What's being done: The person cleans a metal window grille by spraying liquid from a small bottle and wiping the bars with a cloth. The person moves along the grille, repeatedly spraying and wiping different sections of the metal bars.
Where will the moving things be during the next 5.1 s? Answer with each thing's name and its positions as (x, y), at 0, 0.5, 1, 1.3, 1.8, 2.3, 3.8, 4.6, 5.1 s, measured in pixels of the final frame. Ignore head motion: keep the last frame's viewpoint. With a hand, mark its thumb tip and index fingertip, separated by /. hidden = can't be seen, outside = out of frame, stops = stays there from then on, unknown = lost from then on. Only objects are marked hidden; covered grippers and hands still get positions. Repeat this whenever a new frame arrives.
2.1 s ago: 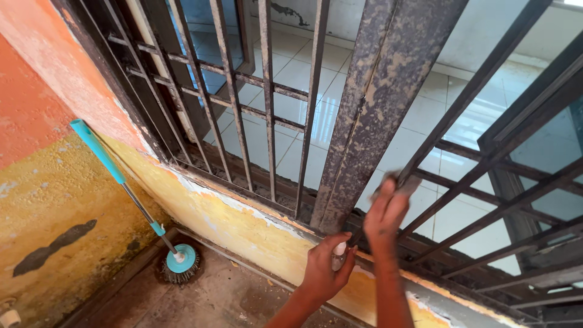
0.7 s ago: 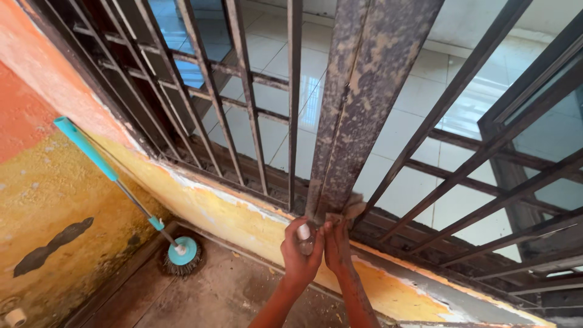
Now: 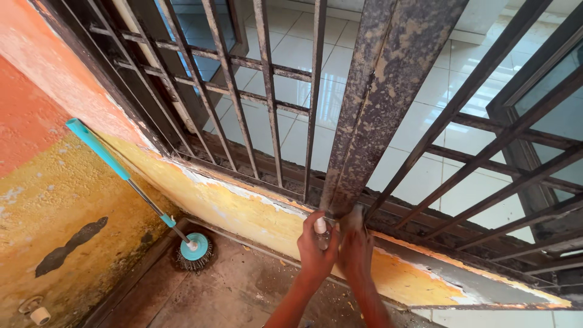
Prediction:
small clear spray bottle with white nozzle: (322, 233) (328, 242) (332, 234) (338, 228) (391, 206) (392, 209) (499, 294) (408, 266) (453, 279)
dirty grey-brown cloth: (354, 219) (355, 212) (401, 159) (374, 196) (383, 216) (391, 234) (510, 327) (484, 312) (483, 322)
left hand: (334, 228)/(321, 212) (342, 240)/(332, 220) (347, 230)/(335, 211) (355, 220)/(343, 201) (402, 208)/(409, 184) (395, 214)/(414, 189) (514, 298)/(508, 275) (420, 263)/(407, 248) (466, 282)/(458, 260)
right hand: (336, 231)/(344, 218) (335, 230)/(340, 223) (401, 155)/(393, 149) (375, 190)/(372, 190) (376, 237)/(382, 217) (370, 258)/(378, 230) outside/(524, 327) (488, 320)/(496, 309) (487, 327)/(496, 318)

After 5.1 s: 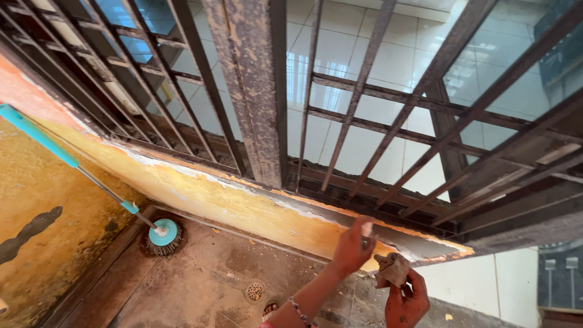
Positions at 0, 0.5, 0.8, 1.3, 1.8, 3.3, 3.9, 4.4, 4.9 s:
small clear spray bottle with white nozzle: (366, 235) (308, 216) (292, 200) (287, 178) (286, 200) (274, 188) (300, 189) stops
dirty grey-brown cloth: (392, 270) (382, 242) (355, 155) (323, 168) (324, 175) (308, 174) (372, 151) (384, 147) (355, 210)
left hand: (376, 236)/(371, 218) (321, 212)/(308, 200) (307, 194)/(291, 180) (302, 176)/(291, 158) (297, 197)/(294, 182) (288, 184)/(277, 169) (315, 184)/(306, 168) stops
right hand: (394, 273)/(402, 265) (385, 249)/(391, 238) (356, 164)/(366, 147) (322, 174)/(330, 160) (342, 178)/(333, 165) (290, 199)/(297, 184) (382, 155)/(374, 153) (390, 158)/(383, 153) (350, 216)/(356, 202)

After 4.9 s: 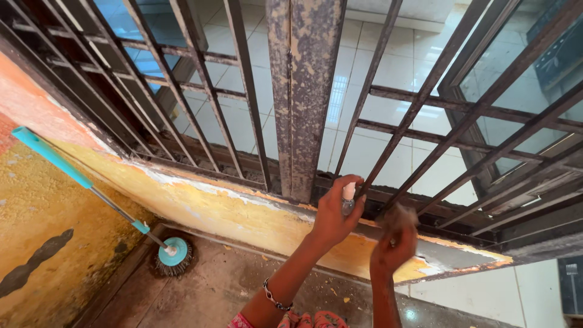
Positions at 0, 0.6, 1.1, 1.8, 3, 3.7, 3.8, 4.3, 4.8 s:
small clear spray bottle with white nozzle: (348, 199) (348, 204) (355, 214) (402, 202) (402, 206) (404, 208) (403, 206) (408, 208) (450, 204)
dirty grey-brown cloth: (398, 220) (369, 198) (370, 193) (447, 172) (427, 213) (404, 209) (399, 201) (405, 221) (462, 205)
left hand: (362, 198)/(355, 179) (363, 201)/(355, 182) (367, 212)/(362, 192) (413, 207)/(409, 182) (410, 208)/(412, 187) (413, 208)/(412, 186) (412, 209)/(411, 187) (418, 212)/(416, 188) (460, 209)/(464, 182)
right hand: (393, 226)/(398, 211) (349, 220)/(368, 198) (350, 218)/(358, 199) (449, 179)/(435, 186) (422, 211)/(415, 212) (385, 232)/(396, 204) (379, 230)/(393, 207) (403, 236)/(397, 214) (464, 202)/(456, 199)

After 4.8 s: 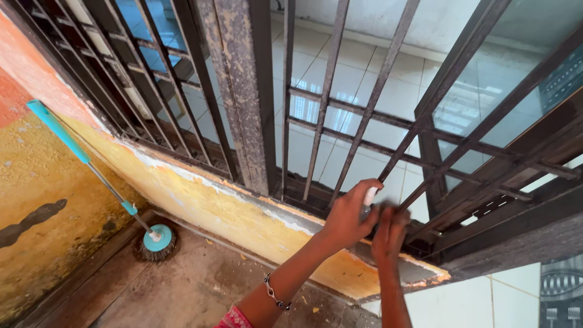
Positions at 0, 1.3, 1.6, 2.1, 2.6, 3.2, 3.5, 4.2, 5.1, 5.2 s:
small clear spray bottle with white nozzle: (368, 202) (370, 198) (367, 202) (374, 195) (371, 197) (371, 199) (370, 199) (394, 206) (398, 212) (397, 210)
dirty grey-brown cloth: (390, 210) (401, 241) hidden hidden hidden (476, 210) (407, 237) (438, 203) (415, 221) (412, 223)
left hand: (377, 209)/(380, 184) (372, 201)/(379, 183) (368, 209)/(378, 188) (368, 204)/(380, 183) (367, 204)/(379, 185) (366, 209)/(377, 188) (371, 205)/(379, 187) (397, 214)/(407, 193) (401, 217)/(412, 200) (399, 217)/(410, 198)
right hand: (389, 206)/(388, 204) (392, 253)/(396, 241) (344, 232)/(365, 213) (348, 247)/(357, 229) (349, 234)/(367, 226) (461, 213)/(468, 206) (414, 234)/(411, 228) (437, 212)/(457, 202) (370, 244)/(389, 230) (377, 245)/(391, 226)

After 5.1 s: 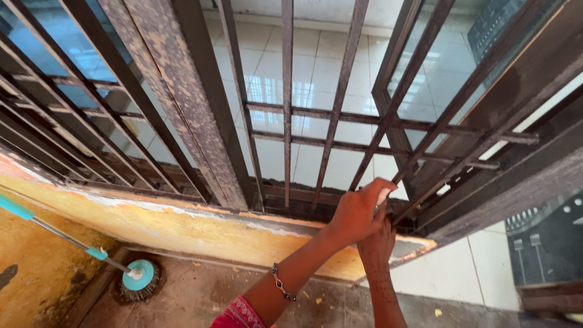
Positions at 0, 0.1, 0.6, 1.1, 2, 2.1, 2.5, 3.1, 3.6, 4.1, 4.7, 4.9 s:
small clear spray bottle with white nozzle: (380, 200) (378, 199) (378, 198) (385, 202) (398, 209) (394, 205) (396, 211) (441, 232) (482, 251) (513, 220) (444, 256) (444, 258)
dirty grey-brown cloth: (395, 202) (393, 204) (385, 213) (526, 197) (421, 210) (415, 217) (410, 217) (404, 218) (431, 230) (479, 258) (505, 267) (502, 264)
left hand: (383, 205)/(390, 186) (382, 205)/(388, 185) (379, 206)/(385, 184) (396, 219)/(408, 210) (405, 214)/(409, 189) (405, 213)/(406, 189) (405, 215)/(405, 193) (511, 220)/(510, 201) (498, 252)/(503, 233) (528, 220)/(527, 205) (448, 257)/(452, 247) (451, 256)/(454, 247)
right hand: (358, 232)/(373, 215) (366, 232)/(374, 211) (356, 232)/(369, 211) (490, 217)/(497, 212) (406, 211)/(429, 202) (402, 231)/(411, 220) (383, 230)/(397, 213) (392, 247)/(396, 239) (457, 262)/(448, 247) (489, 260)/(484, 247) (496, 268)/(501, 264) (494, 271)/(498, 259)

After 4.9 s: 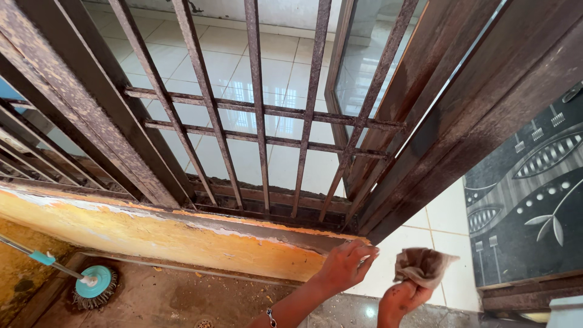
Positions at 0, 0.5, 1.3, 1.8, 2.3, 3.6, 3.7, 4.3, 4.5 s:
small clear spray bottle with white nozzle: (363, 260) (341, 221) (316, 230) (313, 233) (314, 242) (320, 230) (316, 228) (328, 212) (335, 200)
dirty grey-brown cloth: (422, 266) (404, 190) (374, 208) (346, 212) (377, 163) (402, 156) (403, 163) (488, 200) (422, 196)
left hand: (372, 258)/(372, 248) (361, 214)/(350, 201) (331, 230)/(325, 213) (327, 232)/(323, 214) (332, 239)/(324, 219) (337, 226)/(326, 207) (334, 225)/(324, 207) (342, 198)/(334, 188) (344, 197)/(339, 182)
right hand: (415, 274)/(419, 262) (374, 199)/(388, 182) (392, 212)/(392, 200) (351, 237)/(347, 226) (393, 173)/(384, 156) (376, 186)/(389, 168) (378, 184)/(383, 172) (479, 212)/(485, 193) (375, 193)/(429, 184)

